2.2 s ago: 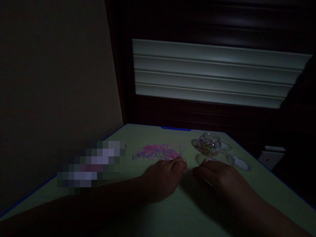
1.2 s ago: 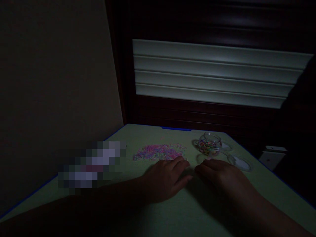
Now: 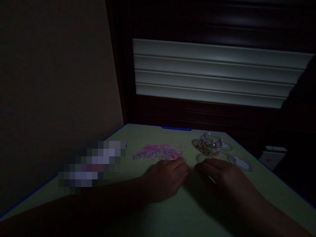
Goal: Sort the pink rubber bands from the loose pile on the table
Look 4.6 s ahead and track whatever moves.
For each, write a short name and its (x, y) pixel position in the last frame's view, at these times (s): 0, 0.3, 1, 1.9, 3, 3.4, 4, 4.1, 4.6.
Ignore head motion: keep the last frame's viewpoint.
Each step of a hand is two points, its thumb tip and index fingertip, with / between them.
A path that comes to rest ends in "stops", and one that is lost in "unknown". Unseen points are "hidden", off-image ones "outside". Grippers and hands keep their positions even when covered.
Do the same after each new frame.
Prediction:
left hand: (186, 175)/(186, 175) (187, 175)/(186, 175) (185, 175)/(185, 176) (185, 174)/(184, 176) (167, 165)/(175, 163) (165, 166)/(175, 162) (168, 166)/(175, 164) (169, 166)/(176, 165) (172, 170)/(180, 169)
right hand: (206, 174)/(197, 175) (206, 173)/(199, 175) (231, 163)/(224, 163) (214, 166)/(211, 164) (201, 181)/(200, 187) stops

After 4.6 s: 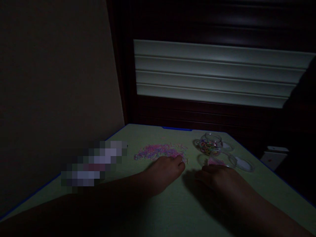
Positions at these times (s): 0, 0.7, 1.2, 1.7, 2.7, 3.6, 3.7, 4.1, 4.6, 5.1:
small pink rubber band: hidden hidden hidden hidden (188, 168) (193, 167) (194, 167) (194, 168) (194, 169) (196, 171)
left hand: (173, 170)/(181, 169) (175, 171)/(178, 173) (174, 171)/(177, 172) (173, 170)/(178, 171) (187, 164)/(187, 165) (192, 167)/(193, 169) (193, 167)/(193, 168) (193, 167)/(194, 168) (193, 169)/(193, 165) (194, 171)/(194, 168)
right hand: (204, 181)/(202, 186) (204, 182)/(201, 186) (203, 181)/(202, 187) (202, 182)/(202, 188) (205, 174)/(203, 180) (203, 177)/(198, 181) (204, 177)/(199, 182) (201, 177)/(200, 183) (207, 177)/(200, 180) (207, 176)/(201, 181)

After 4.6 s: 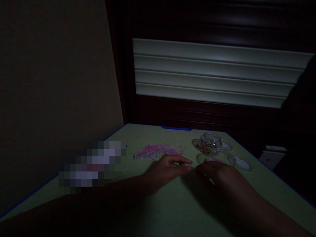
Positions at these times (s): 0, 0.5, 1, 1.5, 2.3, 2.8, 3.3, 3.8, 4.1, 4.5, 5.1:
left hand: (192, 168)/(192, 165) (193, 171)/(193, 168) (191, 169)/(191, 169) (190, 167)/(189, 169) (191, 167)/(190, 169) (191, 167)/(189, 170) stops
right hand: (206, 177)/(199, 180) (206, 176)/(200, 180) (207, 176)/(200, 178) (206, 174)/(201, 176) (206, 171)/(199, 172) (211, 167)/(208, 170) (231, 162)/(227, 164) (237, 164)/(229, 164) (237, 164)/(229, 164) (234, 164)/(226, 162) (208, 179)/(204, 184)

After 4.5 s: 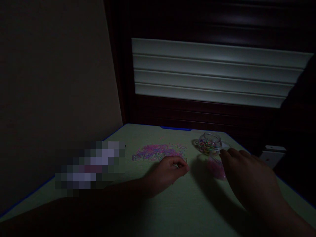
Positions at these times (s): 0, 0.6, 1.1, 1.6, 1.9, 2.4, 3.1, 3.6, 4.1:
left hand: (189, 167)/(187, 171) (189, 169)/(188, 171) (186, 169)/(185, 173) (169, 166)/(176, 164) (168, 167)/(175, 165) (168, 167)/(175, 165) (167, 166)/(174, 166) (168, 167)/(175, 165) (175, 163)/(178, 163)
right hand: (234, 164)/(226, 163) (207, 180)/(204, 185) stops

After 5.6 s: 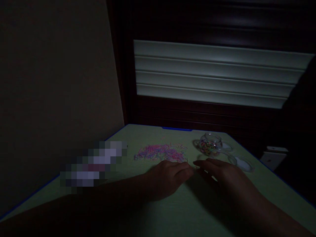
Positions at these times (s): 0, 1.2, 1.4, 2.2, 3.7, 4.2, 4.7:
left hand: (186, 177)/(192, 175) (189, 174)/(190, 172) (188, 174)/(188, 172) (188, 173)/(186, 173) (186, 173)/(184, 175) (186, 172)/(185, 174) (183, 168)/(183, 170)
right hand: (207, 175)/(197, 172) (208, 176)/(203, 181) (207, 174)/(203, 180) (206, 174)/(201, 178) (241, 165)/(233, 167) (233, 164)/(227, 163) (210, 175)/(206, 180)

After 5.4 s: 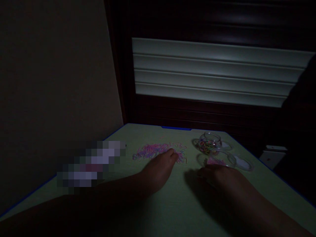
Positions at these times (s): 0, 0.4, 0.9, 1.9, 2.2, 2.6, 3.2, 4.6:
left hand: (172, 162)/(178, 163) (173, 162)/(176, 164) (174, 161)/(177, 163) (174, 162)/(177, 163) (175, 163)/(177, 163) (177, 165)/(179, 165) (183, 173)/(186, 172) (187, 174)/(185, 171)

